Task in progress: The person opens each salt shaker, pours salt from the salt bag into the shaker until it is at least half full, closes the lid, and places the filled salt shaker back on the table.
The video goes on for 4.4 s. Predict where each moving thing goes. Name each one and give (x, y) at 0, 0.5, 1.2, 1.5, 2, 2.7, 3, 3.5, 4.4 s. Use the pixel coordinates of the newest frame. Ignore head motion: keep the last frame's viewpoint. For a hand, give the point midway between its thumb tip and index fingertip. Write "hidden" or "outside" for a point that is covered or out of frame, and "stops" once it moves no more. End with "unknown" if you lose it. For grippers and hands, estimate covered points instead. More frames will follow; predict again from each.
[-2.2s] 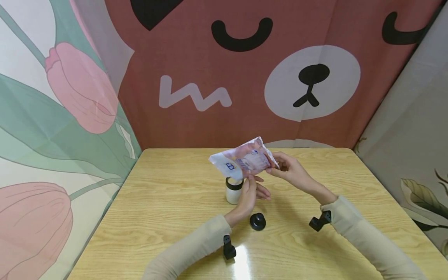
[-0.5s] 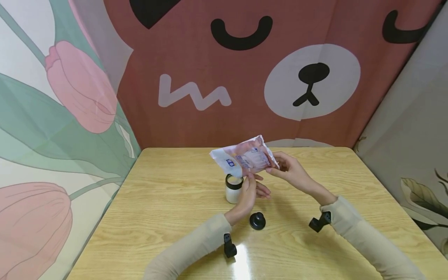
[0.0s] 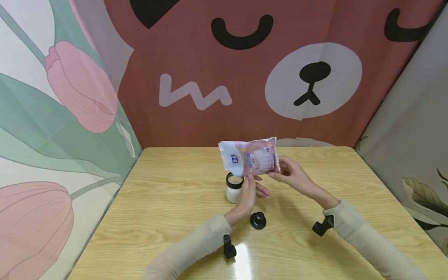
pink and white salt bag: (250, 157) (254, 158) (259, 160) (261, 160) (262, 161) (268, 165) stops
left hand: (258, 176) (258, 177) (258, 178) (259, 178) (258, 178) (259, 178) (261, 178) (267, 182) (265, 180)
right hand: (273, 169) (275, 172) (277, 177) (278, 178) (277, 179) (278, 187) (277, 187) (276, 188) (289, 178)

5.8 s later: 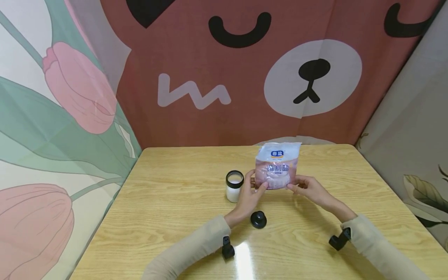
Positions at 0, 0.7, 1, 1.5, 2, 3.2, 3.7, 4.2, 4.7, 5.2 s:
pink and white salt bag: (277, 166) (288, 172) (289, 172) (291, 173) (292, 174) (292, 186) (291, 183) (291, 178) (290, 177) (297, 186)
left hand: (264, 177) (270, 178) (271, 179) (273, 180) (276, 184) (273, 196) unknown
right hand: (290, 185) (289, 195) (292, 193) (298, 189) (301, 186) (297, 189) stops

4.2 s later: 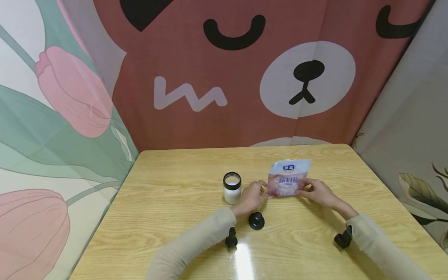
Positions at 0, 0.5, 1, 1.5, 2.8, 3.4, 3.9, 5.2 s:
pink and white salt bag: (288, 179) (287, 177) (294, 186) (291, 190) (291, 188) (291, 180) (286, 174) (286, 173)
left hand: (270, 191) (269, 191) (273, 194) (272, 195) (276, 196) (276, 184) (270, 176) (265, 166)

